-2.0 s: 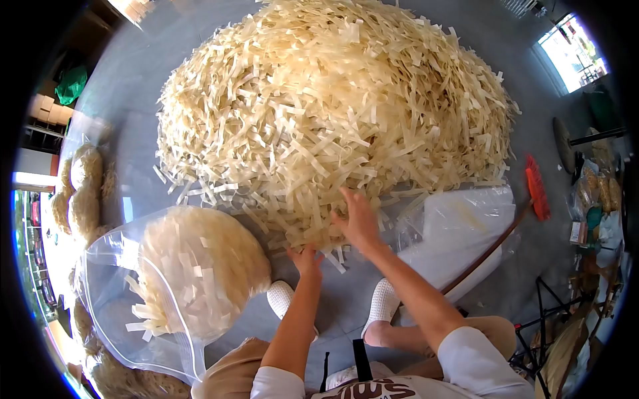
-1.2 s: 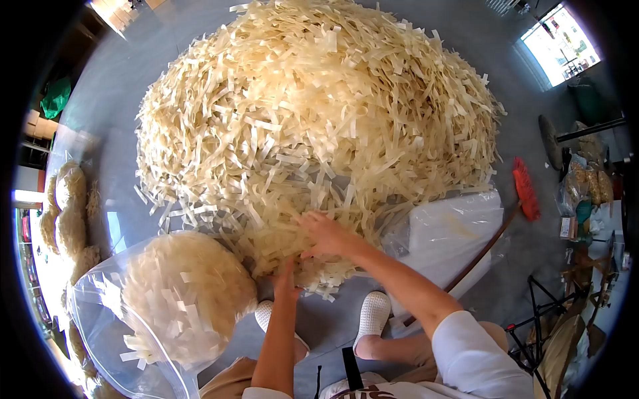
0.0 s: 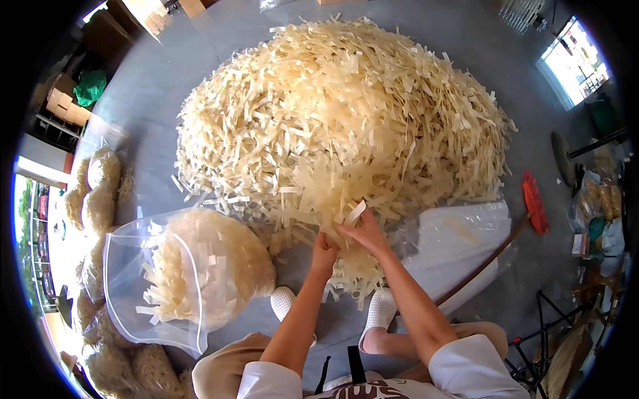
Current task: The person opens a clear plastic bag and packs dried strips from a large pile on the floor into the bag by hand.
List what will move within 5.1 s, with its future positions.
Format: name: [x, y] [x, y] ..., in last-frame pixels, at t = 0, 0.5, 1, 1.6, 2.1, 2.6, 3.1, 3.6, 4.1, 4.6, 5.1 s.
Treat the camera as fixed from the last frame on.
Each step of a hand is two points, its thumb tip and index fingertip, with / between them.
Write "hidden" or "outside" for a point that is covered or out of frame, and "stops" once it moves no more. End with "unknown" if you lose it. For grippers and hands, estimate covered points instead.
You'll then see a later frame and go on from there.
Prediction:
clear plastic bag of dried strips: [190, 276] [190, 276] [190, 276] [192, 277] [199, 263] [189, 267] [192, 276] stops
bunch of dried strips: [332, 195] [260, 158] [94, 277] hidden hidden hidden hidden hidden hidden hidden hidden
left hand: [343, 244]/[333, 222] [274, 263]/[242, 197] [136, 312]/[116, 289] [118, 312]/[112, 301] [124, 286]/[127, 283] [117, 275]/[124, 285] [121, 345]/[106, 324] [342, 303]/[318, 293] [340, 258]/[316, 249] [330, 291]/[306, 281] [352, 265]/[343, 259]
right hand: [339, 226]/[351, 201] [257, 268]/[297, 156] [126, 324]/[94, 262] [194, 269]/[191, 256] [205, 223]/[213, 225] [176, 224]/[193, 233] [304, 215]/[312, 187] [376, 272]/[393, 265] [342, 254]/[359, 228] [453, 232]/[465, 221] [383, 211]/[384, 193]

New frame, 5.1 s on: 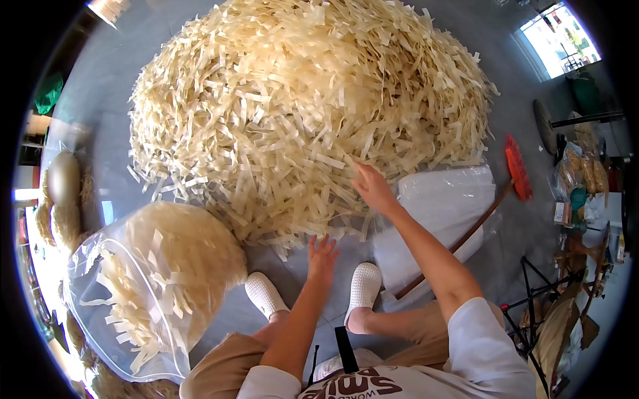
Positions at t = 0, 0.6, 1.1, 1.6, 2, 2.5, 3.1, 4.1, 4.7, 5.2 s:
clear plastic bag of dried strips: [158, 285] [158, 285] [158, 285] [158, 285] [158, 285] [152, 295] [160, 266] [150, 283] [157, 287] [157, 287]
bunch of dried strips: hidden [309, 194] [301, 190] [155, 298] [74, 329] hidden hidden hidden hidden hidden
left hand: [328, 243]/[317, 236] [317, 217]/[270, 207] [306, 225]/[289, 203] [204, 313]/[160, 285] [97, 340]/[60, 323] [94, 342]/[74, 325] [85, 274]/[85, 271] [93, 320]/[83, 306] [143, 393]/[139, 393] [317, 285]/[299, 276]
right hand: [359, 180]/[359, 159] [316, 185]/[329, 156] [301, 218]/[313, 187] [166, 349]/[116, 281] [100, 365]/[62, 315] [116, 299]/[96, 279] [133, 232]/[137, 231] [154, 279]/[139, 243] [327, 216]/[330, 198] [348, 268]/[363, 237]

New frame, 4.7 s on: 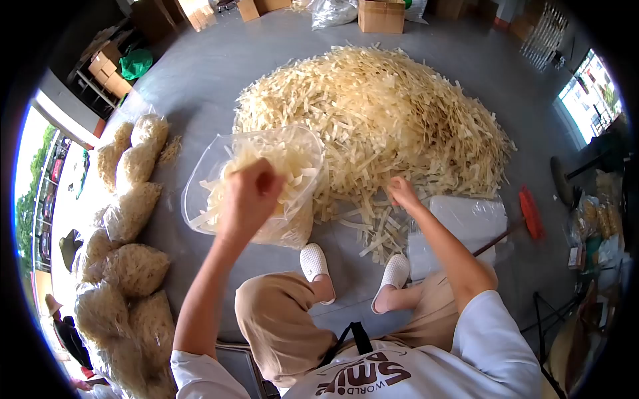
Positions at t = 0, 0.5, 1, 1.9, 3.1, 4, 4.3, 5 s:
clear plastic bag of dried strips: [272, 195] [272, 195] [272, 195] [272, 195] [272, 195] [256, 206] [258, 203] [266, 209]
bunch of dried strips: hidden hidden [355, 186] [373, 169] [252, 162] hidden hidden hidden
left hand: [280, 179]/[270, 183] [358, 267]/[344, 262] [343, 206]/[325, 193] [372, 186]/[369, 165] [241, 198]/[246, 170] [183, 231]/[183, 217] [175, 224]/[168, 213] [204, 222]/[211, 236]
right hand: [386, 185]/[388, 180] [386, 255]/[401, 233] [372, 170]/[382, 150] [371, 175]/[374, 171] [270, 169]/[277, 125] [272, 164]/[246, 160] [315, 158]/[316, 145] [331, 201]/[338, 212]

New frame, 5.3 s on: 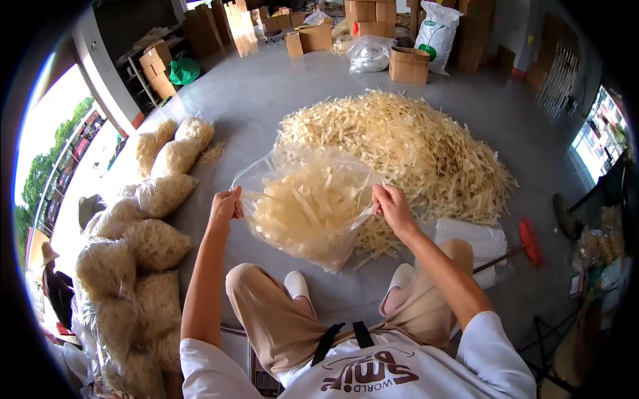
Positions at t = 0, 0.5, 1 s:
clear plastic bag of dried strips: [308, 207] [351, 283] [339, 267]
left hand: [238, 186]/[240, 204] [297, 279]/[286, 288] [277, 242]/[271, 265]
right hand: [375, 183]/[377, 204] [413, 279]/[412, 294] [412, 258]/[412, 274]

